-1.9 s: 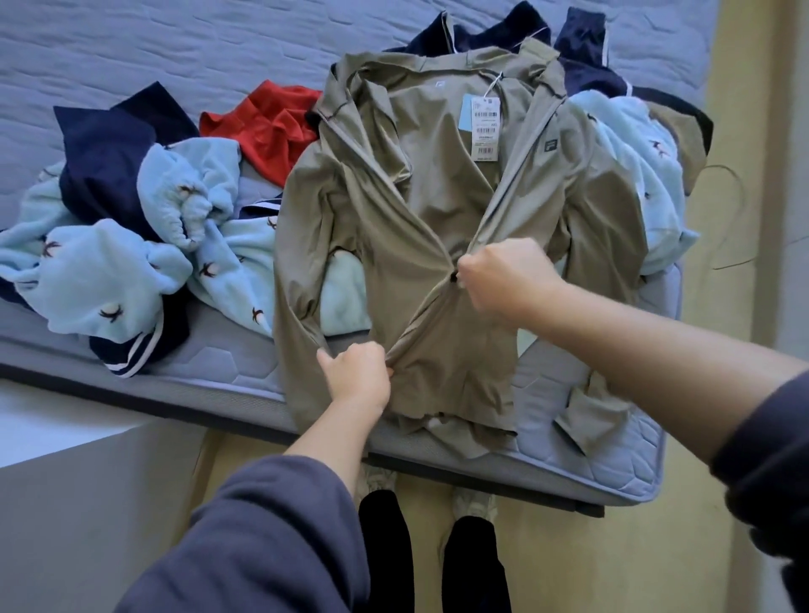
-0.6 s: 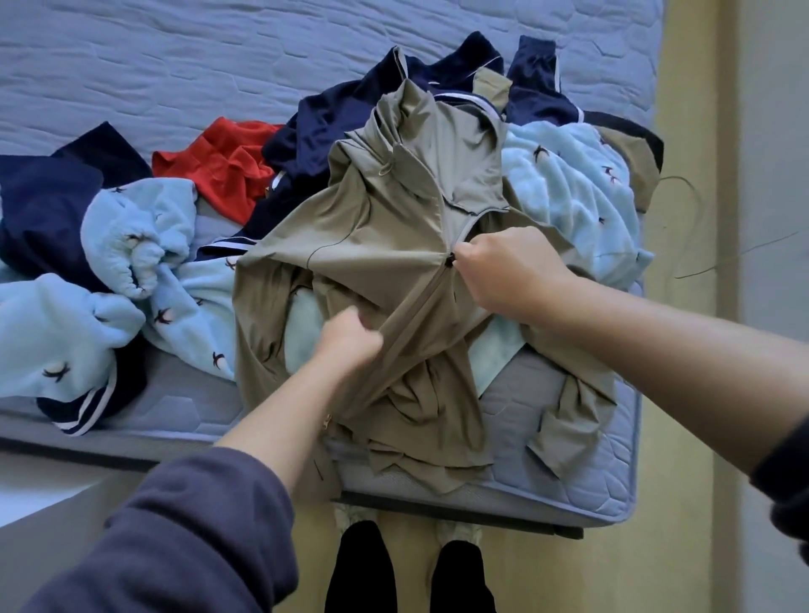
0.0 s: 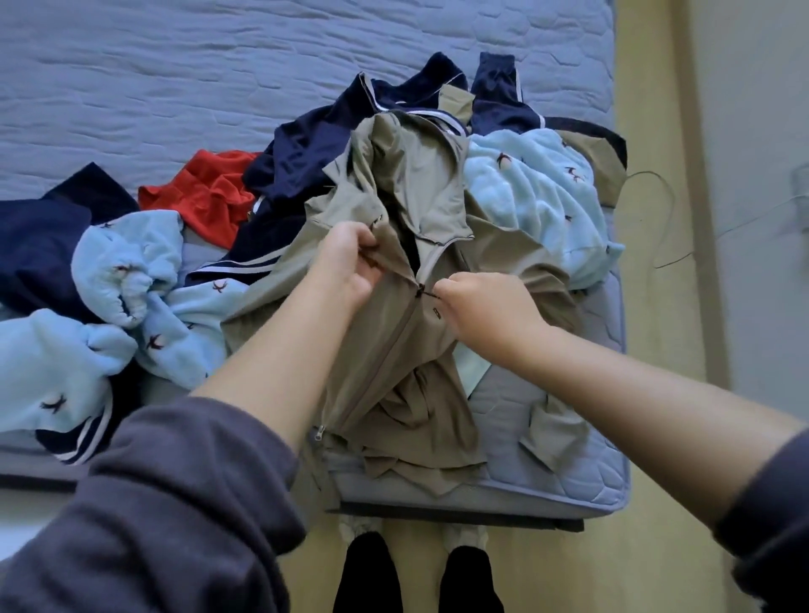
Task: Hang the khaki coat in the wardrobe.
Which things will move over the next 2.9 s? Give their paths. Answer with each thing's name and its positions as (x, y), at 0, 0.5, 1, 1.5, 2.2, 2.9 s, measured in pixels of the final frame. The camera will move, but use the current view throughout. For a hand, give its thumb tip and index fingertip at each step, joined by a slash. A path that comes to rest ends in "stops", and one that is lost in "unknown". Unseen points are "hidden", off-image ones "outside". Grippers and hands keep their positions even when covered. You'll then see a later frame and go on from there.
khaki zip-up coat: (404, 303) (373, 338) hidden hidden hidden hidden
left hand: (375, 249)/(376, 235) (293, 265)/(336, 260) unknown
right hand: (447, 304)/(455, 308) (392, 248)/(391, 246) unknown

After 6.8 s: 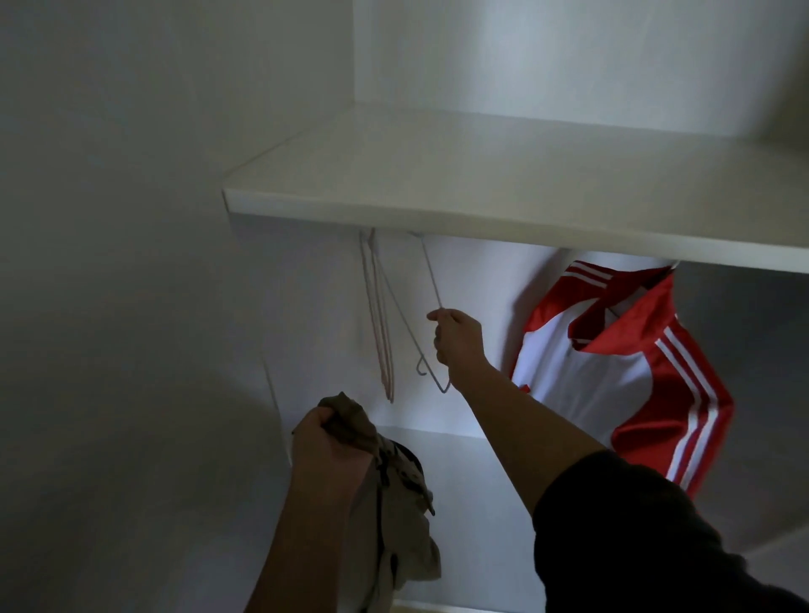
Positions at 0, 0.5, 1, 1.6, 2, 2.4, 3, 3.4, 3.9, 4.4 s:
white wire hanger: (417, 310) (584, 412) outside outside outside outside outside outside outside outside
right hand: (441, 321)/(427, 320) (608, 443)/(598, 447) outside outside outside outside outside unknown

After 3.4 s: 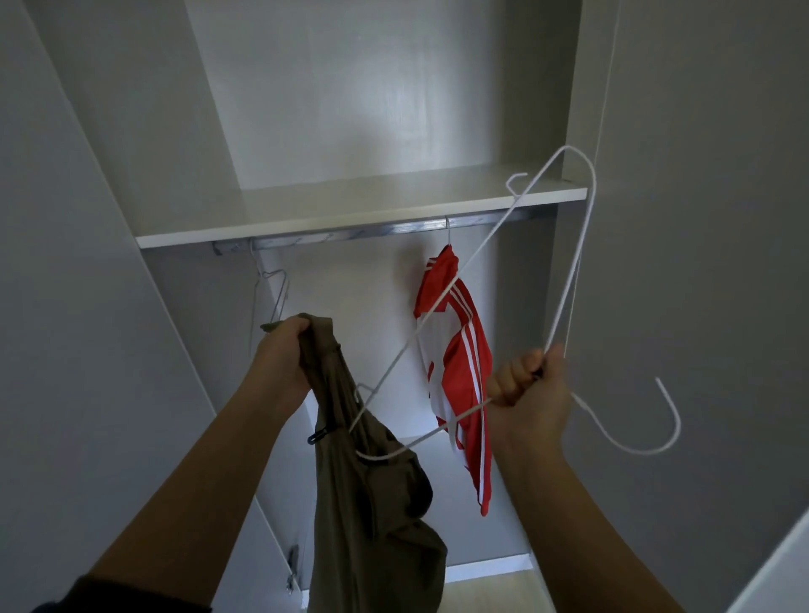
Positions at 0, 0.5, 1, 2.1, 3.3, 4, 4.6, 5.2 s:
khaki zip-up coat: (369, 493) (357, 485) (402, 495) (491, 458) (414, 396) (399, 353) (419, 323) (417, 334)
white wire hanger: (493, 329) (390, 411) (407, 420) (518, 339) (424, 303) (404, 300) (405, 263) (404, 274)
left hand: (311, 320)/(319, 323) (262, 306)/(278, 302) (282, 363)/(276, 374) (362, 328)/(358, 347) (358, 285)/(355, 297) (362, 292)/(357, 304) (372, 262)/(367, 271) (372, 283)/(372, 282)
right hand: (553, 341)/(532, 373) (416, 435)/(413, 463) (471, 432)/(478, 454) (505, 283)/(513, 311) (524, 267)/(517, 276) (436, 302)/(437, 311) (428, 253)/(429, 260) (418, 317)/(414, 313)

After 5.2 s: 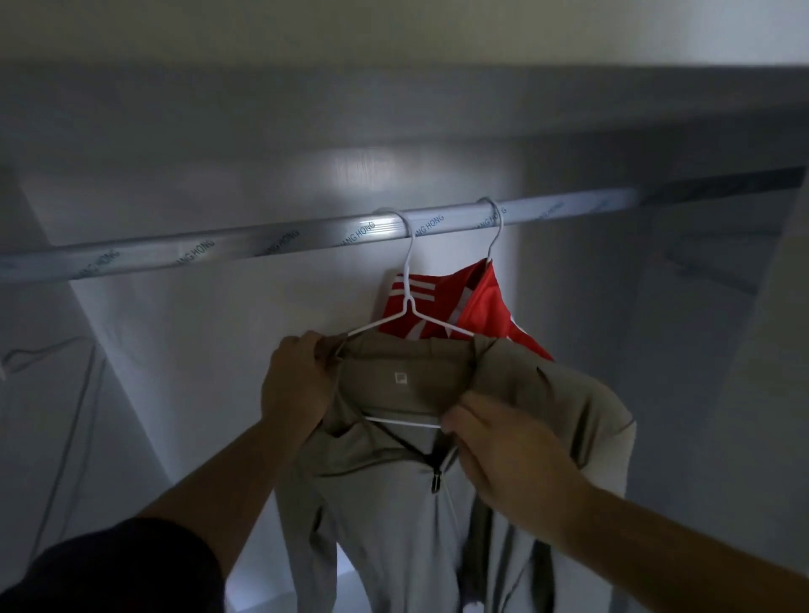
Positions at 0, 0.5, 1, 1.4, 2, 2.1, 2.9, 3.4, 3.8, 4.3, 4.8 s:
khaki zip-up coat: (449, 480) (457, 500) (468, 513) (494, 512) (456, 513) (456, 514) (488, 493) (502, 511) (481, 523) (435, 497) (431, 470)
white wire hanger: (408, 335) (408, 335) (408, 335) (408, 335) (408, 335) (408, 335) (411, 315) (409, 315) (407, 318) (402, 313) (402, 313)
left hand: (324, 351)/(323, 347) (299, 379)/(304, 353) (442, 574)/(434, 552) (442, 548)/(435, 559) (422, 564)/(410, 576) (419, 558)/(412, 580) (509, 368)/(504, 349) (484, 368)/(485, 340) (447, 347)/(443, 361) (321, 382)/(312, 367) (265, 389)/(242, 377)
right hand: (456, 444)/(443, 434) (424, 480)/(426, 496) (432, 528)/(434, 552) (432, 511)/(427, 537) (424, 416)/(409, 444) (429, 414)/(412, 439) (587, 488)/(578, 476) (586, 547)/(583, 569) (508, 446)/(493, 430) (480, 399)/(465, 377) (519, 363)/(494, 362)

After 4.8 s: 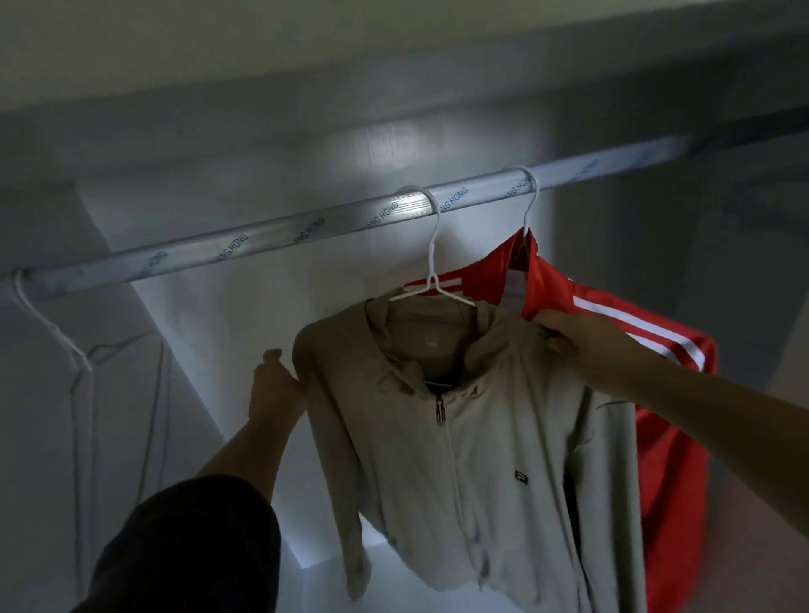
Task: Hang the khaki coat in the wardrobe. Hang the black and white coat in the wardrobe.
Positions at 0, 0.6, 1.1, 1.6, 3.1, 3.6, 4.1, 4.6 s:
khaki zip-up coat: (468, 442) (454, 454) (478, 460) (474, 458) hidden hidden hidden hidden
red and white track jacket: (626, 373) (626, 373) (598, 393) (562, 410) hidden hidden hidden hidden
left hand: (307, 371)/(285, 361) (327, 327)/(320, 311) (449, 301)/(438, 285) (435, 292)/(433, 294) unknown
right hand: (553, 335)/(526, 335) (544, 350)/(522, 347) (601, 310)/(608, 288) (553, 344)/(567, 343) unknown

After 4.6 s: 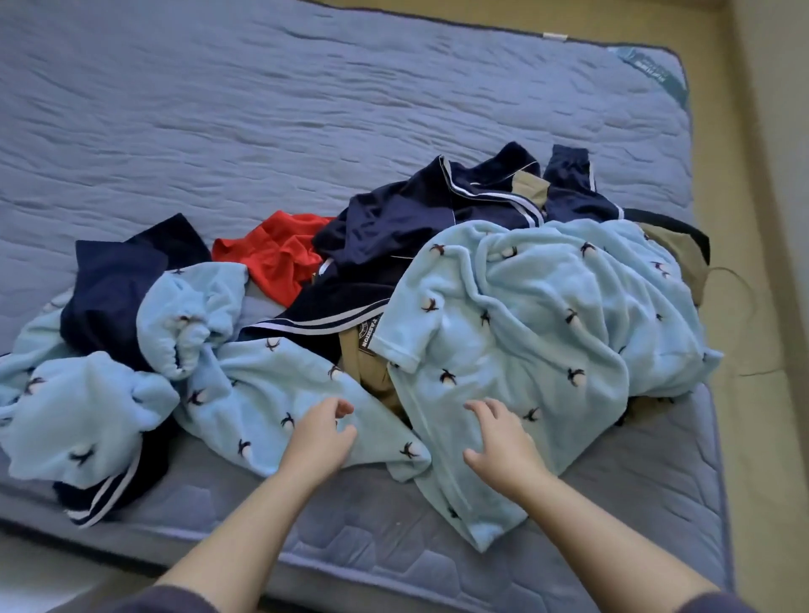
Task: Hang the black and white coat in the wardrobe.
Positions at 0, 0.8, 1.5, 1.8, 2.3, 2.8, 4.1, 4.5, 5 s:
light blue fleece top with bird print: (537, 341) (519, 342) (448, 366) (260, 346) (79, 332) (50, 308) stops
navy garment with white striped trim: (373, 259) (373, 259) (373, 259) (373, 259) (373, 259) (373, 259) (213, 308) (190, 335) (196, 346)
dark navy and white jacket: (575, 196) (575, 196) (575, 196) (575, 196) (575, 196) (575, 196) (575, 196) (575, 196) (533, 298)
left hand: (348, 422)/(351, 407) (446, 327)/(448, 330) (398, 306)/(406, 339) (180, 260)/(191, 269) (54, 363)/outside (388, 393)/(393, 357) (104, 312)/(115, 299) (145, 379)/(136, 329) (325, 380)/(328, 355)
right hand: (464, 445)/(466, 399) (512, 341)/(507, 349) (479, 355)/(491, 326) (249, 303)/(254, 256) (185, 367)/(188, 324) (534, 365)/(540, 316) (265, 334)/(290, 283) (303, 341)/(292, 335) (492, 381)/(513, 345)

